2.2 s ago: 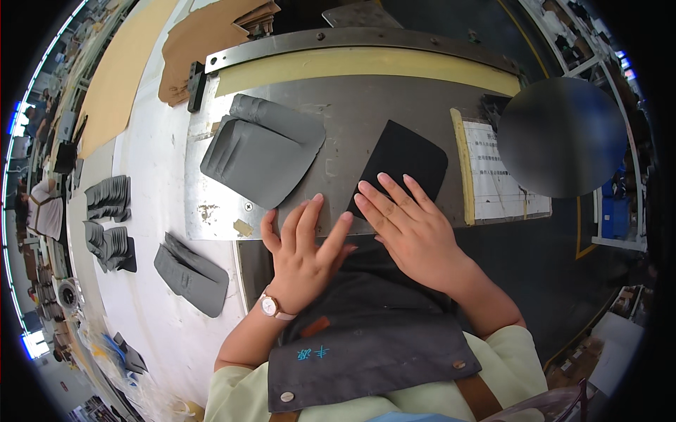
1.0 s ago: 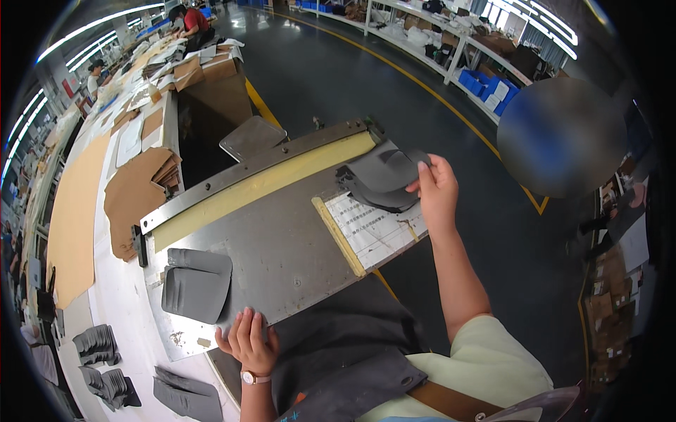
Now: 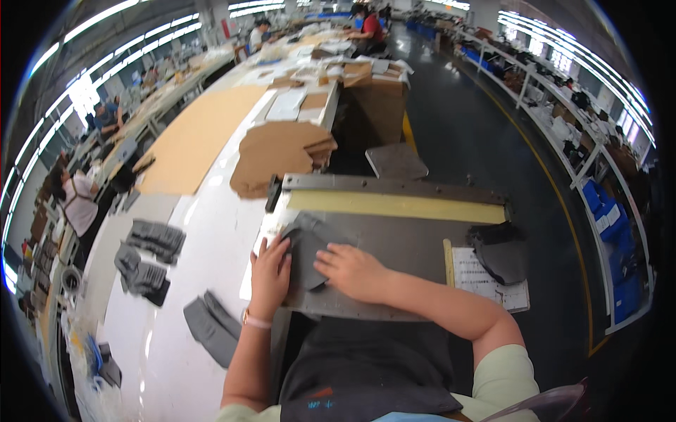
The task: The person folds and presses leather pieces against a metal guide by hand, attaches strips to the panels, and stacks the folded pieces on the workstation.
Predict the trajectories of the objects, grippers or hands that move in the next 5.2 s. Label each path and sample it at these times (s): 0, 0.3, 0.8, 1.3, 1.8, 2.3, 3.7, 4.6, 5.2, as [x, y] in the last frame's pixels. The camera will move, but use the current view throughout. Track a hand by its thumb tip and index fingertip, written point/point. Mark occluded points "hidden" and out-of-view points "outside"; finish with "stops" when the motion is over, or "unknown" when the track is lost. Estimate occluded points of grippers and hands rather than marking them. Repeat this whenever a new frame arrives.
dark gray slit leather panel: [307, 254] [307, 254] [311, 265] [337, 284] [408, 164] [388, 210] stops
left hand: [287, 262]/[285, 242] [304, 260]/[305, 237] [309, 246]/[314, 226] [318, 255]/[331, 237] [363, 237]/[369, 201] [375, 231]/[380, 213] [389, 236]/[393, 209] stops
right hand: [331, 284]/[318, 265] [329, 281]/[314, 273] [332, 280]/[316, 276] [366, 293]/[366, 294] [414, 200]/[411, 191] [399, 227]/[404, 208] [407, 223]/[407, 208] [399, 223]/[401, 204] [399, 223]/[401, 204]

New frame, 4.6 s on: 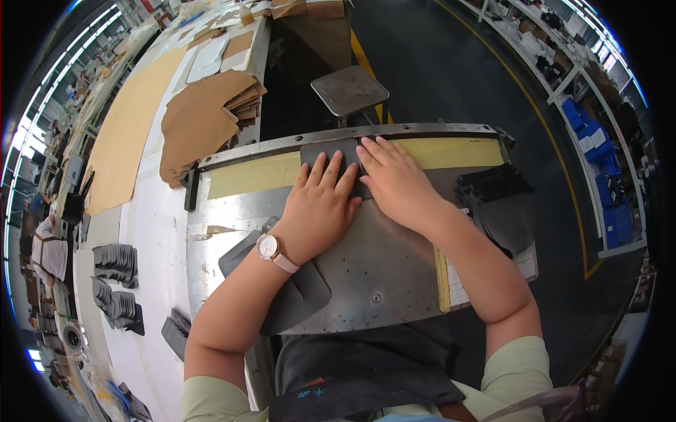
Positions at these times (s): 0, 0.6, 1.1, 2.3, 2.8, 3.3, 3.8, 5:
dark gray slit leather panel: [346, 167] [346, 167] [348, 167] [343, 171] [345, 170] [344, 169] [346, 168] [357, 192]
left hand: [355, 201]/[351, 165] [352, 200]/[351, 164] [351, 201]/[351, 163] [351, 202]/[348, 165] [354, 198]/[338, 162] [354, 196]/[331, 159] [355, 197]/[337, 159] [353, 221]/[346, 185]
right hand: [363, 178]/[362, 150] [364, 179]/[362, 152] [363, 185]/[363, 159] [363, 185]/[365, 162] [359, 190]/[362, 159] [359, 192]/[362, 159] [359, 192]/[362, 159] [374, 195]/[370, 179]

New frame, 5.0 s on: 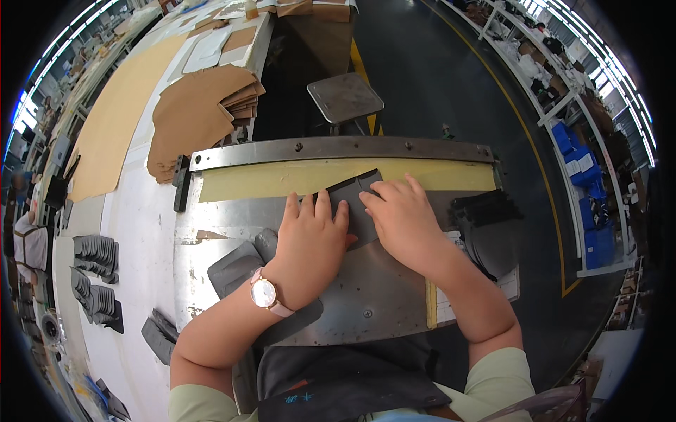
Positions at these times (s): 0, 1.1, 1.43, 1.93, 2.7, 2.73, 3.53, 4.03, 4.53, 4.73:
dark gray slit leather panel: [353, 208] [489, 230] [494, 242] stops
dark gray slit leather panel: [248, 280] [248, 280] [248, 280] [301, 274] [403, 191] [404, 165] [349, 180] stops
left hand: [346, 236]/[342, 200] [366, 210]/[380, 193] [259, 241]/[270, 207] [318, 247]/[326, 214] [329, 232]/[332, 196] [329, 232]/[334, 200] [338, 207]/[346, 179] stops
right hand: [370, 212]/[367, 196] [513, 233]/[520, 214] [515, 231]/[538, 213] [328, 314]/[321, 297] [441, 193]/[437, 185] [457, 157]/[452, 148] [359, 208]/[364, 181] [355, 203]/[361, 172] [356, 204]/[365, 179] [356, 205]/[366, 180]

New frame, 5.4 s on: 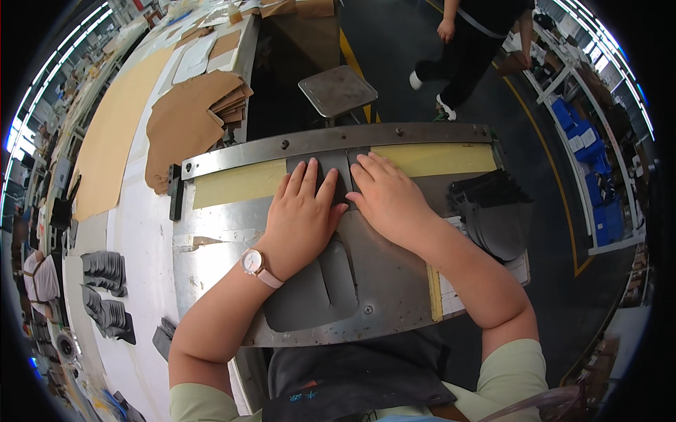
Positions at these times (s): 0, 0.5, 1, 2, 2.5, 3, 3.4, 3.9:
dark gray slit leather panel: [336, 174] [330, 174] [331, 176] [335, 182] [346, 200] [347, 196] [411, 204] [497, 229]
left hand: [338, 207]/[333, 170] [337, 207]/[334, 170] [336, 203]/[330, 171] [332, 205]/[330, 172] [331, 215]/[328, 184] [325, 213]/[323, 188] [320, 193]/[322, 174] [316, 222]/[326, 179]
right hand: [350, 196]/[358, 171] [349, 197]/[353, 165] [350, 198]/[352, 166] [353, 202]/[355, 170] [370, 190]/[362, 171] [382, 191]/[396, 173] [443, 191]/[449, 173] [530, 221]/[554, 201]

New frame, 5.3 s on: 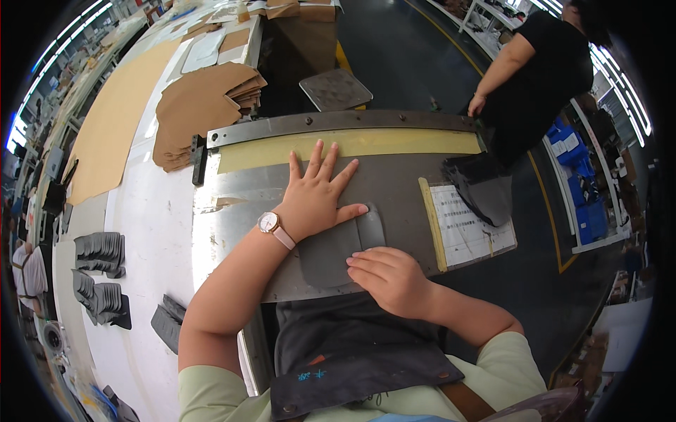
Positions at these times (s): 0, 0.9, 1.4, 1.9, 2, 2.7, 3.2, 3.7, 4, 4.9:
dark gray slit leather panel: [338, 247] [341, 149] [338, 148] [340, 150] [340, 150] [337, 152] [340, 156] [342, 157] [351, 169] [446, 161]
left hand: [361, 209]/[353, 161] [334, 170]/[335, 140] [331, 173]/[332, 145] [332, 175]/[333, 146] [334, 175]/[334, 146] [330, 176]/[329, 146] [333, 179]/[330, 149] [336, 182]/[333, 152] [343, 200]/[342, 167] [346, 226]/[346, 204]
right hand: [361, 281]/[356, 270] [351, 184]/[347, 171] [353, 169]/[355, 143] [354, 169]/[355, 145] [354, 169]/[355, 145] [354, 171]/[355, 144] [355, 173]/[356, 147] [361, 166]/[358, 149] [374, 156]/[372, 143] [470, 152]/[471, 143]

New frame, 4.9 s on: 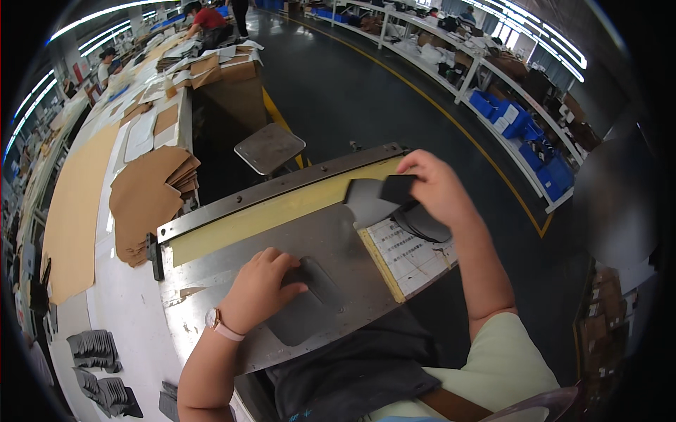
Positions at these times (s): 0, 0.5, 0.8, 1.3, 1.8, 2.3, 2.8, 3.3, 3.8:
dark gray slit leather panel: [377, 199] [431, 214] stops
dark gray slit leather panel: [303, 303] [301, 267] [294, 237] [276, 219] [274, 221] stops
left hand: [300, 288]/[294, 268] [301, 273]/[289, 260] [297, 264]/[289, 238] [276, 243]/[274, 216] [272, 246]/[272, 218] stops
right hand: [399, 182]/[398, 172] [451, 206]/[464, 184] [370, 218]/[369, 190] [297, 225]/[294, 203] [294, 230]/[291, 208] [290, 235]/[289, 209] [291, 238]/[290, 209] [294, 237]/[292, 208] [296, 236]/[291, 209]

